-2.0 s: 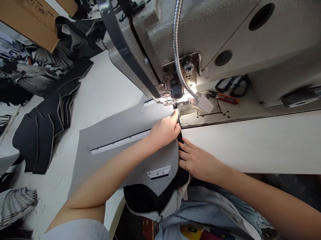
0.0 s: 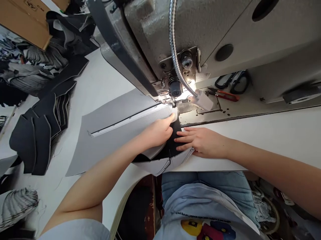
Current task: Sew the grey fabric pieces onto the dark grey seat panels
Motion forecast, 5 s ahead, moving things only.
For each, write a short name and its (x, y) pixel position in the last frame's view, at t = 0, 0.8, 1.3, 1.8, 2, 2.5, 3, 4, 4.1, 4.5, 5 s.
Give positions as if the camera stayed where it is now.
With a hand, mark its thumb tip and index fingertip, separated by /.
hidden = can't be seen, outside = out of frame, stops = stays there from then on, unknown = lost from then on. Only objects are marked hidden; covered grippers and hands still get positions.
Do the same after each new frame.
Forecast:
dark grey seat panel with light grey backing: (128, 125) (127, 118) (126, 113) (126, 112) (125, 112) (121, 114) (119, 113) (120, 110) (119, 110) (122, 114) (119, 119)
left hand: (168, 128)/(175, 114) (162, 126)/(172, 118) (165, 120)/(173, 108) (162, 126)/(175, 110) (165, 121)/(175, 109) (163, 119)/(169, 109) (158, 121)/(170, 119) (154, 121)/(168, 115) (156, 118)/(169, 114) (162, 118)/(172, 114) (167, 122)/(171, 116)
right hand: (187, 151)/(177, 150) (171, 157)/(161, 151) (175, 141)/(169, 136) (166, 139)/(162, 137) (163, 141)/(165, 132) (166, 146)/(165, 129) (166, 146)/(165, 129) (167, 147)/(163, 130) (166, 149)/(163, 130) (155, 153)/(159, 129) (159, 152)/(164, 129)

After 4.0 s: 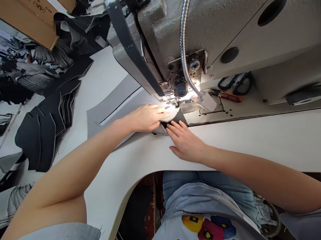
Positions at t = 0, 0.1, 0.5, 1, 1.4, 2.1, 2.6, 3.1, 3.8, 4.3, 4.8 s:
dark grey seat panel with light grey backing: (124, 109) (124, 109) (126, 113) (123, 118) (123, 118) (119, 123) (120, 131) (122, 131) (121, 137) (96, 147) (107, 173)
left hand: (157, 121)/(171, 115) (159, 118)/(172, 114) (165, 118)/(175, 114) (170, 122)/(174, 116) (166, 119)/(170, 120) (172, 113)/(175, 116) (173, 113)/(175, 115) (172, 106)/(174, 112) (169, 108)/(173, 108) (128, 124)/(131, 116) unknown
right hand: (170, 146)/(166, 130) (168, 148)/(165, 130) (157, 152)/(161, 128) (161, 151)/(166, 128) (154, 146)/(160, 129) (158, 140)/(162, 124) (183, 119)/(177, 112) (183, 120)/(179, 114) (184, 122)/(180, 118) (189, 123)/(183, 121) (189, 126)/(184, 124)

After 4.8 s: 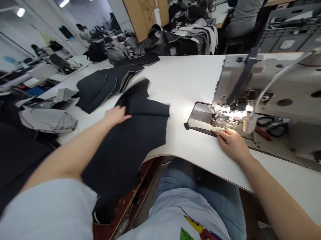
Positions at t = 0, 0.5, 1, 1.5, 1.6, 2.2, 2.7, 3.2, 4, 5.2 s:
dark grey seat panel with light grey backing: (140, 136) (134, 155) (123, 145) (113, 141) (121, 146) (154, 149) (147, 148) (153, 150) (154, 136) (165, 128)
rounded grey fabric piece with stitched seam: hidden hidden (38, 118) (82, 96) (148, 114) (187, 111) (185, 126) (189, 130) (191, 141) (200, 138)
right hand: (219, 136)/(214, 133) (168, 137)/(154, 132) (156, 130)/(146, 125) (149, 130)/(146, 123) (153, 134)/(149, 124) (191, 144)/(185, 130) (204, 127)/(194, 134) (195, 132)/(200, 140) (200, 146)/(197, 146) (207, 144)/(199, 143)

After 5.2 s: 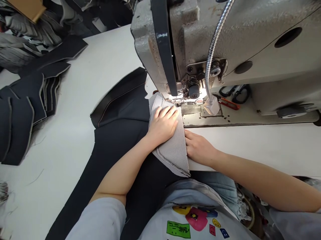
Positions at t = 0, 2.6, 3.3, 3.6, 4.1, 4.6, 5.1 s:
dark grey seat panel with light grey backing: (119, 152) hidden (152, 119) (119, 153) (112, 155) (119, 151) (119, 149)
rounded grey fabric piece with stitched seam: (171, 139) hidden (174, 134) (171, 132) (168, 132) stops
white plastic strip: hidden hidden outside (210, 138) (173, 131) (178, 134) (182, 135)
right hand: (180, 144)/(172, 144) outside outside/(313, 184) (235, 155)/(229, 155) (187, 140)/(177, 135) (185, 155)/(174, 145) (183, 154)/(172, 146)

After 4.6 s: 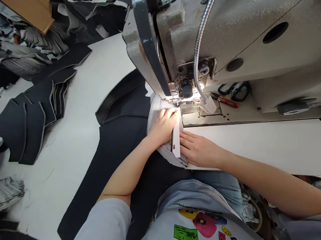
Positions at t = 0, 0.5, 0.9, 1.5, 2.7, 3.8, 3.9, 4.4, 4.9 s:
dark grey seat panel with light grey backing: (119, 150) (120, 148) (121, 144) (124, 144) (124, 134) (114, 131) (114, 132) (112, 127) (108, 128)
rounded grey fabric piece with stitched seam: (165, 132) (165, 132) (163, 124) (161, 117) (159, 108) (157, 92) (156, 90) (155, 76) (157, 76)
white plastic strip: (177, 133) (181, 134) (181, 128) (178, 123) (178, 117) hidden hidden hidden hidden
left hand: (175, 120)/(179, 111) (180, 123)/(179, 111) (180, 120)/(178, 109) (173, 134)/(180, 122) (175, 125)/(178, 123) (171, 112)/(176, 114) (171, 113)/(175, 115) (172, 103)/(174, 105) (171, 103)/(174, 105)
right hand: (184, 154)/(173, 145) (182, 153)/(171, 145) (182, 143)/(168, 139) (176, 149)/(173, 146) (182, 136)/(179, 135) (183, 124)/(180, 120) (185, 122)/(181, 118) (183, 120)/(181, 115) (183, 120)/(180, 115)

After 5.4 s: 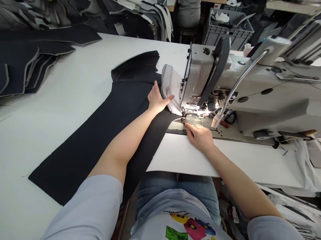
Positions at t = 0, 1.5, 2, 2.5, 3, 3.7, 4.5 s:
dark grey seat panel with light grey backing: (113, 127) hidden hidden (138, 116) (47, 166) (84, 184) (130, 191)
rounded grey fabric piece with stitched seam: (172, 88) hidden hidden (161, 146) (155, 155) hidden hidden
small curved grey fabric piece: hidden hidden hidden outside (124, 158) (158, 160) (145, 157)
right hand: (190, 129)/(185, 125) (282, 229)/(288, 230) (283, 228)/(285, 231) outside (131, 198)/(134, 187) outside outside/(114, 236)

